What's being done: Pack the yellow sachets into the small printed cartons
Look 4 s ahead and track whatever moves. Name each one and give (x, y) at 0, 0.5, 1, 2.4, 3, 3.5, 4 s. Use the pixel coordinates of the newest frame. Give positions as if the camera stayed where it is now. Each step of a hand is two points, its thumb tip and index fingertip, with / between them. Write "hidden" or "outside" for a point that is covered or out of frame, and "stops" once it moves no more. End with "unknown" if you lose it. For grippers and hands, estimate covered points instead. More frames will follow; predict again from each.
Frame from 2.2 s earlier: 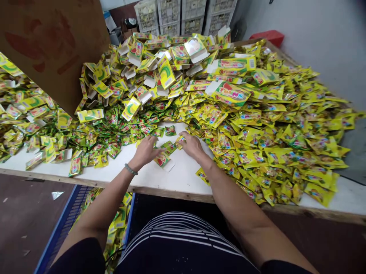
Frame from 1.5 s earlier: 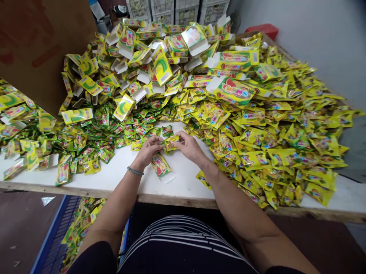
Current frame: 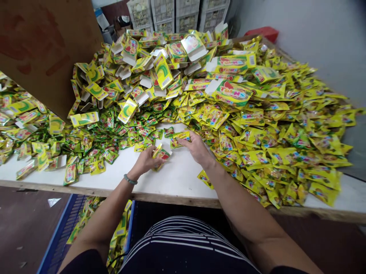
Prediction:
small printed carton: (161, 156) (166, 160) (164, 158) (164, 160) (159, 163) (157, 164) hidden
bunch of yellow and green sachets: (181, 139) (177, 145) (169, 145) hidden hidden hidden hidden
yellow sachet: (205, 179) (205, 179) (205, 179) hidden hidden hidden (185, 166)
left hand: (167, 160)/(159, 155) (172, 156)/(166, 152) (172, 157)/(168, 152) (167, 151)/(158, 145) (163, 151)/(158, 145) (161, 153)/(160, 148) unknown
right hand: (177, 138)/(177, 136) (173, 148)/(173, 145) (169, 144)/(169, 147) (165, 148)/(167, 149) (165, 154)/(160, 152) (171, 152)/(166, 148) (189, 171)/(186, 159)

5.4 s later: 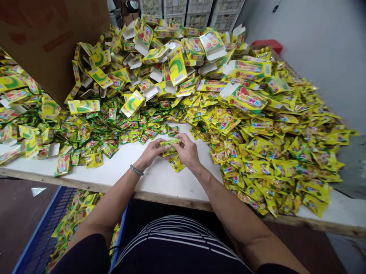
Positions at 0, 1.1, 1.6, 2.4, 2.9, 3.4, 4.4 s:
small printed carton: (133, 103) (145, 103) (155, 138) (169, 150) stops
bunch of yellow and green sachets: (170, 145) (177, 141) (180, 142) (187, 139) (184, 142) (180, 140) hidden
left hand: (171, 149)/(168, 145) (152, 118)/(145, 100) (159, 138)/(159, 133) (171, 148)/(168, 147) (174, 145)/(172, 147) (178, 155)/(176, 145) (177, 151)/(174, 143)
right hand: (171, 142)/(174, 137) (177, 139)/(177, 140) (180, 138)/(183, 140) (185, 135)/(186, 135) (183, 139)/(183, 139) (178, 139)/(175, 135) (177, 142)/(175, 141)

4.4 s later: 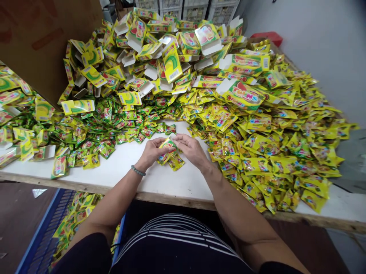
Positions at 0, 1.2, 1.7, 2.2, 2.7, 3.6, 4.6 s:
small printed carton: (166, 150) (166, 152) (166, 152) (163, 153) (120, 178) stops
yellow sachet: (176, 162) (176, 162) (176, 162) (176, 162) (176, 162) (184, 145) (179, 144)
small green sachet: (170, 129) (170, 129) (170, 129) (170, 129) (170, 129) (171, 129) (170, 148)
left hand: (174, 151)/(171, 143) (170, 145)/(162, 136) (169, 143)/(165, 137) (167, 142)/(163, 134) (163, 157)/(157, 154) (171, 130)/(166, 129) (170, 151)/(172, 144)
right hand: (174, 142)/(172, 141) (170, 143)/(171, 140) (175, 143)/(173, 143) (168, 146)/(164, 139) (182, 143)/(183, 134) (182, 135)/(185, 138) (178, 138)/(180, 139)

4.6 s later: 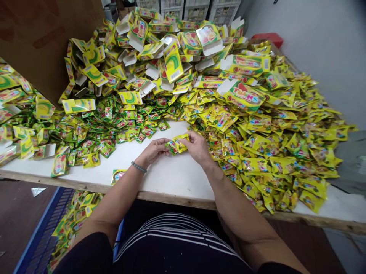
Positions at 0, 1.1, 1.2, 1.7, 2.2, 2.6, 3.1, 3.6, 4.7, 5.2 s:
small printed carton: (79, 105) (79, 105) (79, 105) (75, 107) (95, 102) (165, 144) (170, 155) (167, 154) (167, 154) (162, 151)
yellow sachet: (180, 144) (175, 143) (173, 142) (179, 142) (175, 141) (192, 134) (184, 142) (177, 141) hidden hidden
left hand: (170, 151)/(172, 144) (176, 142)/(167, 141) (174, 142)/(166, 140) (104, 114)/(102, 101) (107, 110)/(96, 105) (171, 143)/(170, 143) (175, 151)/(174, 148) (176, 153)/(173, 146) (175, 153)/(172, 145) (166, 142)/(162, 135)
right hand: (178, 137)/(180, 138) (174, 137)/(180, 140) (173, 138)/(177, 138) (174, 142)/(177, 142) (171, 141)/(173, 143) (183, 131)/(186, 129) (176, 143)/(182, 145) (174, 139)/(177, 143) (170, 143)/(170, 151) (167, 142)/(165, 144)

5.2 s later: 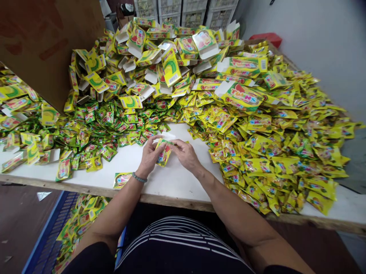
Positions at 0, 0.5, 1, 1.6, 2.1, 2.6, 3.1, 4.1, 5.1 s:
small printed carton: (164, 153) (166, 157) (167, 158) (161, 156) (123, 174) (121, 164) stops
small printed carton: (131, 102) (131, 102) (131, 102) (131, 102) (131, 102) (131, 102) (131, 102) (131, 102) (138, 105)
bunch of yellow and green sachets: hidden hidden hidden hidden (183, 147) (181, 149) (180, 150) (177, 153) (178, 144)
left hand: (167, 144)/(162, 138) (168, 147)/(160, 140) (169, 149)/(167, 142) (164, 144)/(162, 140) (138, 166)/(137, 160) (166, 126)/(159, 127) unknown
right hand: (168, 144)/(166, 146) (171, 145)/(169, 147) (172, 147)/(171, 144) (167, 151)/(164, 143) (179, 144)/(177, 139) (180, 148)/(182, 143) (181, 150)/(176, 141) (178, 148)/(176, 150) (175, 143)/(176, 145)

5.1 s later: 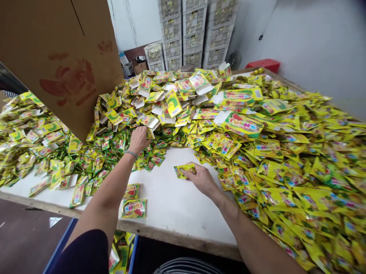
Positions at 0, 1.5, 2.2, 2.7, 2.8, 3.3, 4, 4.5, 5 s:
small printed carton: (148, 133) (181, 186) (181, 185) (179, 187) (179, 186) (177, 181) (174, 177) (175, 181) (176, 181)
left hand: (149, 138)/(147, 130) (191, 190)/(186, 178) (189, 188)/(185, 182) (190, 190)/(185, 184) (190, 189)/(184, 182) (185, 176)/(180, 171) (180, 174)/(173, 163) (178, 171)/(170, 164) (176, 171)/(171, 165)
right hand: (181, 170)/(183, 172) (184, 171)/(187, 167) (185, 171)/(185, 174) (182, 175)/(186, 176) (182, 173)/(184, 178) (182, 169)/(183, 171) (180, 169)/(180, 171) (179, 170)/(176, 169) (181, 172)/(176, 168)

